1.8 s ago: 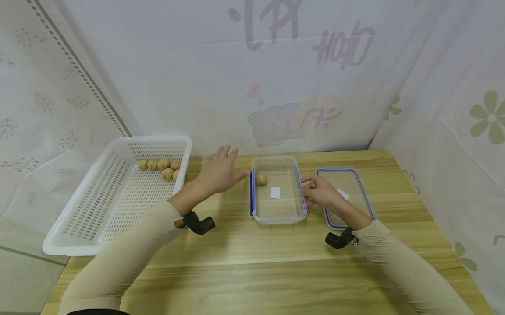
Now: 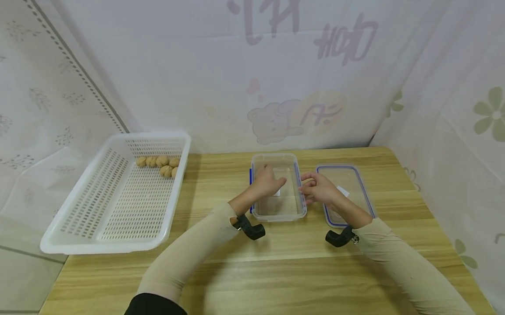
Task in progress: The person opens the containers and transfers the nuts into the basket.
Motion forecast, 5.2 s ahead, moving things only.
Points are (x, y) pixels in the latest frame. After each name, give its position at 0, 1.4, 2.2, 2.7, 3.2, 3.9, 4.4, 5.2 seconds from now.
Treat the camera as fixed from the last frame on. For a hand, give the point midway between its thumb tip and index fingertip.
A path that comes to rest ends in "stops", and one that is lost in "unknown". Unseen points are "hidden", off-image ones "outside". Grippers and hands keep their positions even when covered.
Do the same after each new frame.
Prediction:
brown walnut: hidden hidden (277, 173) (279, 174) (281, 172) (288, 163) (276, 157) (237, 142)
left hand: (271, 171) (270, 169) (274, 170) (276, 172) (279, 170) (286, 163) (273, 156) (233, 140)

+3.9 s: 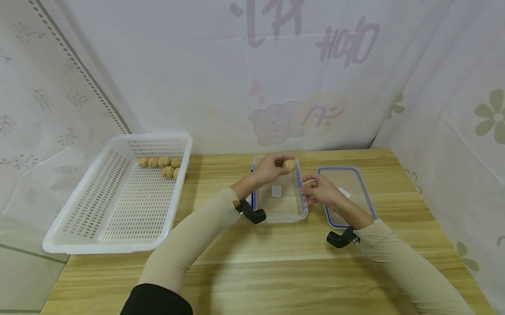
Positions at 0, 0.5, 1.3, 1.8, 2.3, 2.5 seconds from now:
brown walnut: (290, 164) (277, 158) (238, 143) (199, 136) (171, 140) hidden
left hand: (287, 164) (274, 157) (234, 141) (194, 134) (164, 137) unknown

